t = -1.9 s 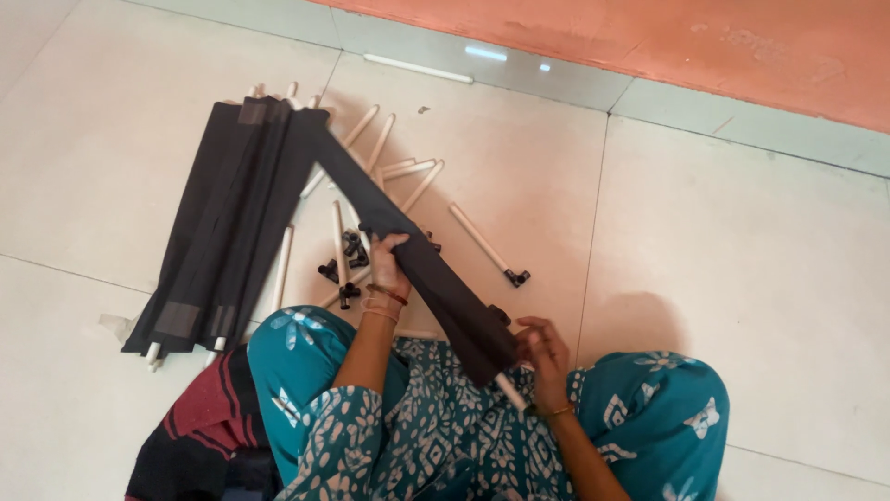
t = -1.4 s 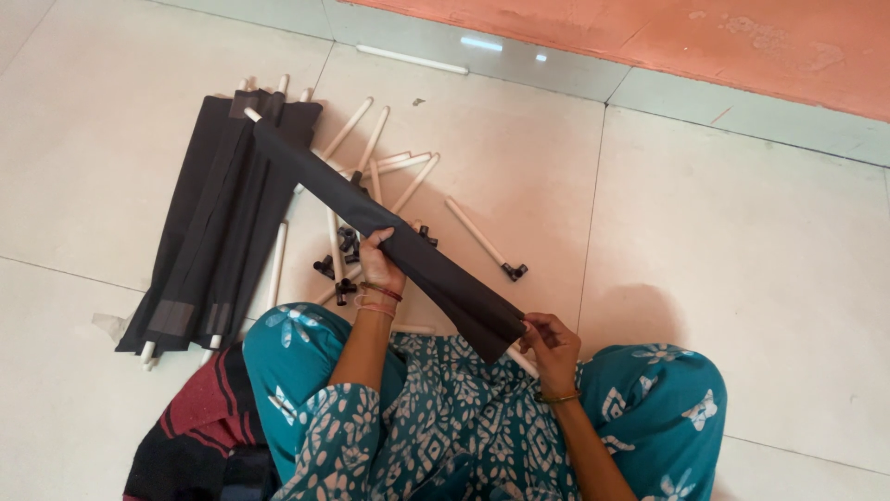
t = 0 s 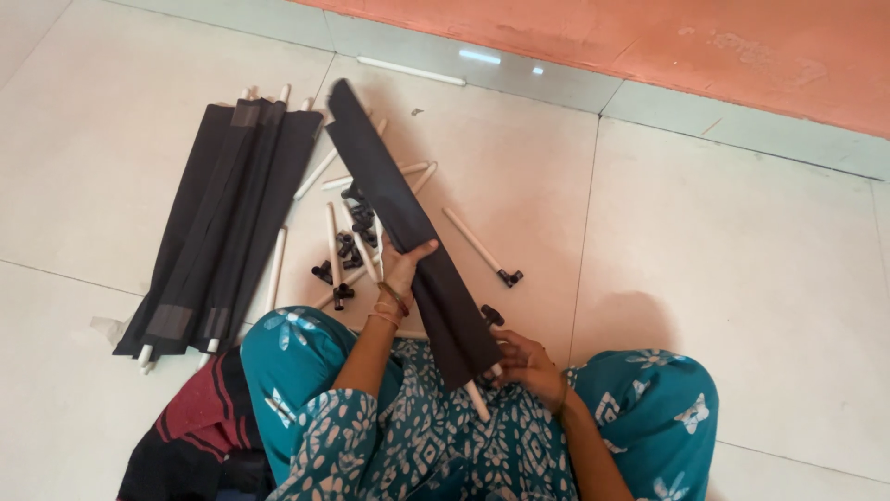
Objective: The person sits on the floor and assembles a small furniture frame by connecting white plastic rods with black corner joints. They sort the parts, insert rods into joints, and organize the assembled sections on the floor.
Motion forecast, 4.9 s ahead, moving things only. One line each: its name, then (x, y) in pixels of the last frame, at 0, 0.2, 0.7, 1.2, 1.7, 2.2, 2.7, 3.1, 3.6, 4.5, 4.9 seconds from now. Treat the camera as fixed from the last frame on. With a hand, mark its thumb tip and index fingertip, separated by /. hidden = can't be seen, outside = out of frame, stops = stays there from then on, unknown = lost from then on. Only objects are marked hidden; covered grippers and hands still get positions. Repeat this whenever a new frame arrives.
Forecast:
black fabric panel with rods: (410, 239) (388, 220) (223, 81) (196, 270) stops
white plastic rod: hidden hidden (402, 281) (402, 281) (402, 281) (402, 281) (402, 281) (404, 275) (399, 238) (433, 62) (443, 31)
white plastic rod: hidden hidden (378, 224) (378, 224) (378, 224) (397, 219) stops
left hand: (430, 245)/(405, 226) (409, 220)/(379, 201) (207, 174)/(167, 129) (234, 244)/(210, 218) (418, 281)/(414, 256) (396, 268)/(391, 252) (405, 280)/(387, 259) (414, 285)/(410, 281) (416, 234)/(416, 246) (432, 259)/(421, 256) (435, 264)/(424, 264)
right hand: (499, 376)/(484, 336) (491, 363)/(485, 340) (505, 342)/(497, 332) (516, 340)/(508, 329) (518, 315)/(522, 287) (505, 307)/(506, 283) (478, 324)/(474, 311) (443, 338)/(440, 319) (470, 280)/(458, 258) (461, 100)/(456, 89) (484, 69)/(473, 62)

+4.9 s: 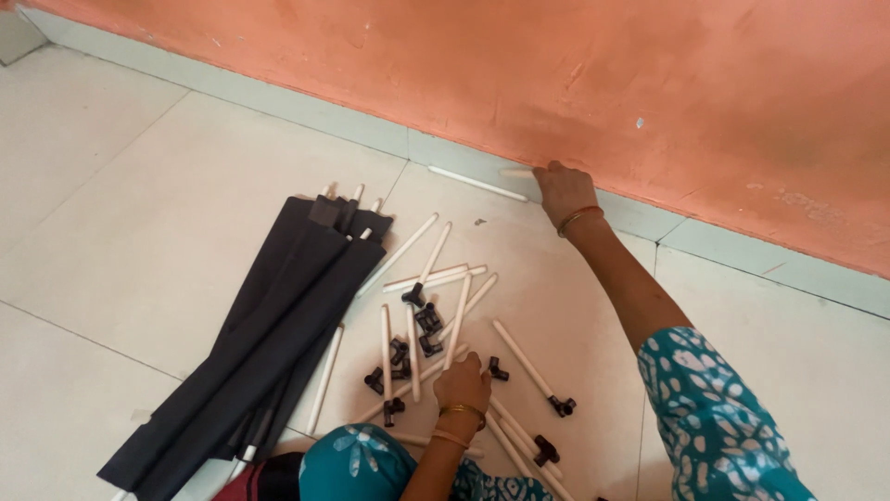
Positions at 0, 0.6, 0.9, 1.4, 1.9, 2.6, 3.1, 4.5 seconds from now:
white plastic rod: (477, 184) (477, 184) (477, 184) (477, 184) (451, 179) (426, 204) (422, 204) (400, 282)
white plastic rod: (535, 174) (528, 177) (529, 191) (534, 193) (505, 178) (448, 186) (406, 198) (405, 311)
left hand: (487, 374)/(475, 372) (491, 374)/(476, 372) (489, 372)/(476, 369) (489, 371)/(475, 369) (490, 371)/(476, 370) (490, 369)/(475, 368) (485, 371)/(472, 368) (393, 342)/(373, 307)
right hand: (553, 192)/(543, 184) (545, 188)/(537, 183) (535, 202)/(531, 199) (547, 209)/(541, 202) (526, 198)/(510, 186) (496, 200)/(483, 188) (449, 245)/(453, 238) (559, 463)/(559, 440)

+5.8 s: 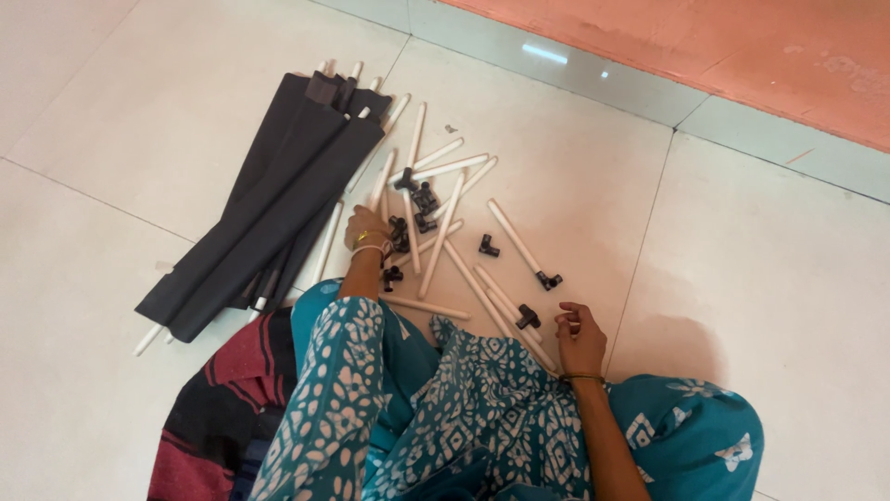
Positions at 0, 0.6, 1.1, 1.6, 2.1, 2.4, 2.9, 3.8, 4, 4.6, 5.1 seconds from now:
white plastic rod: (380, 184) (480, 238) hidden hidden hidden hidden hidden hidden hidden hidden hidden
white plastic rod: (384, 198) (494, 258) hidden hidden hidden hidden hidden hidden hidden hidden hidden
bundle of white rods: hidden hidden (513, 264) (528, 291) (548, 283) (553, 283) (550, 281) (550, 282) (554, 278) (557, 287) (558, 286)
white plastic rod: (380, 142) (380, 142) (380, 142) (380, 142) (380, 142) (378, 141) (386, 153) (566, 277) (558, 277) hidden hidden
white plastic rod: (441, 234) (441, 234) (441, 234) (441, 234) (441, 234) (441, 234) (441, 234) (441, 234) (441, 234) (445, 225) (471, 239)
left hand: (380, 219)/(361, 213) (499, 251)/(503, 243) (524, 283)/(527, 275) (539, 324)/(538, 309) (384, 208)/(380, 185) (378, 201)/(367, 174) (379, 204)/(368, 194) (524, 324)/(521, 307) (531, 341)/(527, 339) (447, 262)/(443, 250) (475, 269)/(476, 262)
right hand: (565, 319)/(563, 306) (522, 336)/(511, 322) (517, 342)/(503, 325) (518, 331)/(517, 341) (535, 314)/(530, 323) (538, 314)/(531, 323) (537, 313)/(530, 322) (542, 308)/(525, 305) (547, 308)/(531, 300) stops

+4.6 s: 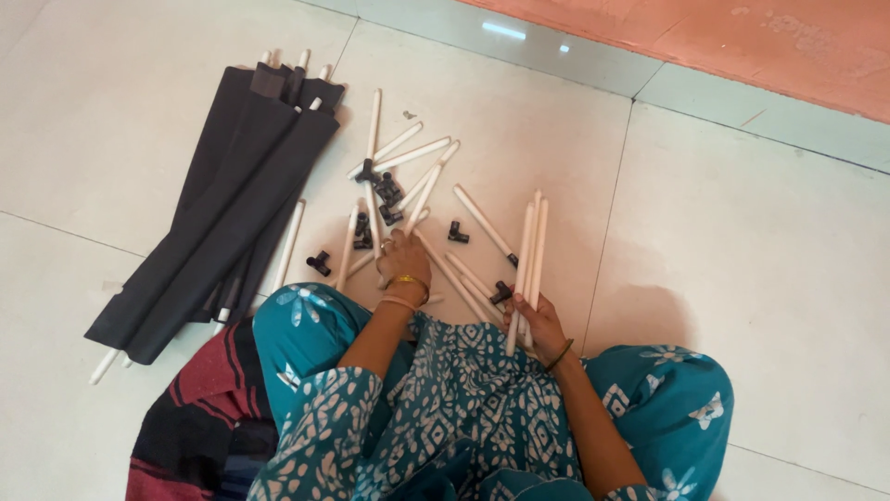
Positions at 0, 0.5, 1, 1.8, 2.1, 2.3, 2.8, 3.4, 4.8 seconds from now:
bundle of white rods: (528, 273) (529, 272) (513, 272) (528, 265) (530, 266) (522, 263) (508, 270) (520, 265) (514, 279)
white plastic rod: (413, 220) (441, 232) (503, 286) hidden hidden hidden hidden hidden hidden
white plastic rod: (452, 277) (452, 277) (452, 277) (456, 284) (457, 268) (467, 249) (491, 267) hidden hidden
white rod with black joint: (382, 248) (382, 248) (382, 248) (382, 248) (382, 248) (382, 248) (382, 248) (403, 262) (480, 281)
left hand: (418, 257)/(413, 245) (446, 262)/(447, 255) (492, 310)/(495, 302) (460, 291)/(465, 286) (463, 270)/(467, 262) (468, 260)/(474, 251) (457, 251)/(468, 235) (419, 255)/(417, 246) (478, 252)/(473, 237)
right hand: (518, 294)/(510, 290) (517, 294)/(508, 290) (511, 298)/(504, 291) (509, 297)/(514, 291) (510, 298)/(515, 288) (507, 300)/(510, 287) (495, 312)/(500, 287) (503, 304)/(509, 279) (502, 316)/(498, 307)

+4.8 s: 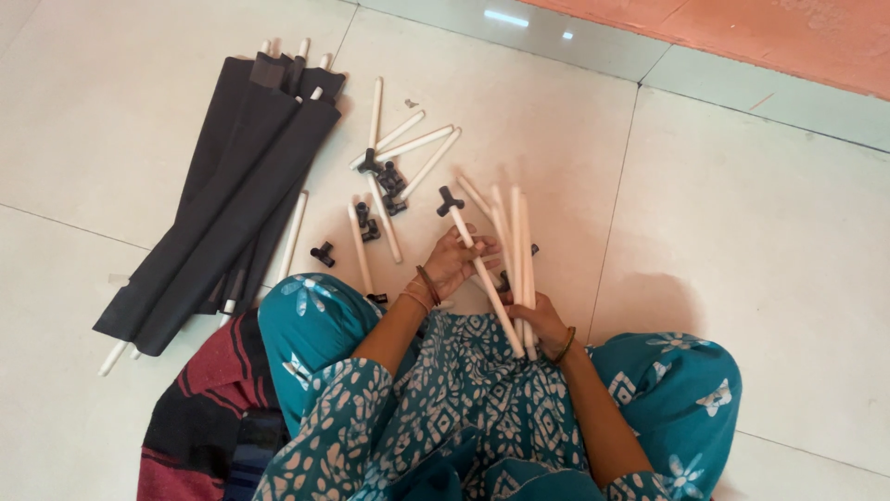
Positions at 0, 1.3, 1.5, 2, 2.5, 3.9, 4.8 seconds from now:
bundle of white rods: (517, 270) (522, 268) (525, 269) (529, 268) (528, 270) (515, 269) (469, 247)
white plastic rod: (293, 235) (293, 235) (293, 235) (293, 235) (288, 247) (502, 267) hidden
left hand: (480, 243)/(476, 229) (454, 238)/(448, 223) (460, 247)/(457, 233) (441, 244)/(437, 229) (321, 234)/(289, 213) (494, 251)/(487, 234) (484, 242)/(482, 231)
right hand: (505, 308)/(502, 299) (510, 298)/(510, 299) (509, 297)/(511, 296) (512, 296)/(514, 294) (510, 299)/(512, 298) (502, 304)/(505, 294) (562, 265)/(513, 265)

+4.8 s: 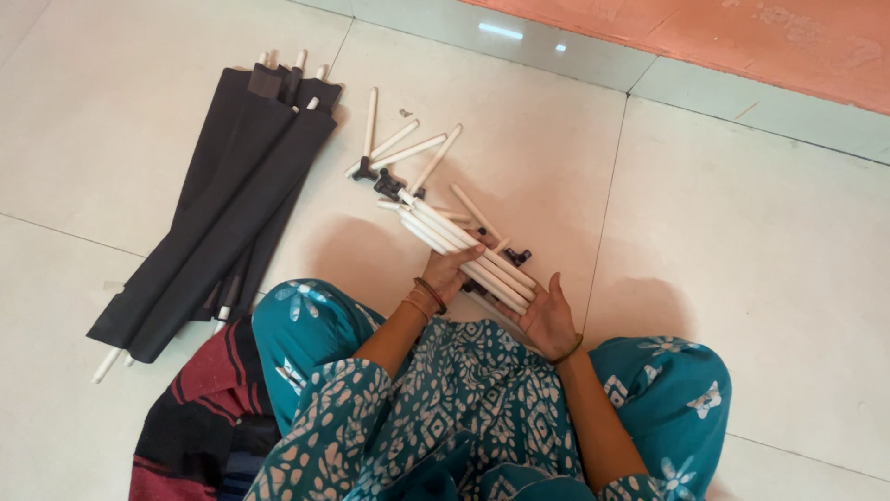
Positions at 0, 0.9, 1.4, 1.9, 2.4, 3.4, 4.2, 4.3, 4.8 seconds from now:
bundle of white rods: (467, 252) (472, 252) (494, 263) (504, 272) (502, 277) (499, 277) (486, 276) (483, 271) (469, 272)
left hand: (482, 247)/(481, 236) (492, 263)/(493, 228) (392, 208)/(444, 194) (435, 217)/(450, 217) (448, 225)/(446, 220) (441, 224)/(437, 213) (431, 214)/(443, 206) (461, 229)/(461, 212) (461, 227)/(460, 226)
right hand: (559, 271)/(511, 271) (539, 278)/(511, 276) (556, 282)/(541, 285) (583, 283)/(556, 273) (575, 283)/(556, 278) (564, 286)/(544, 272) (536, 283)/(519, 283) (536, 282)/(518, 282) (513, 292)/(487, 299)

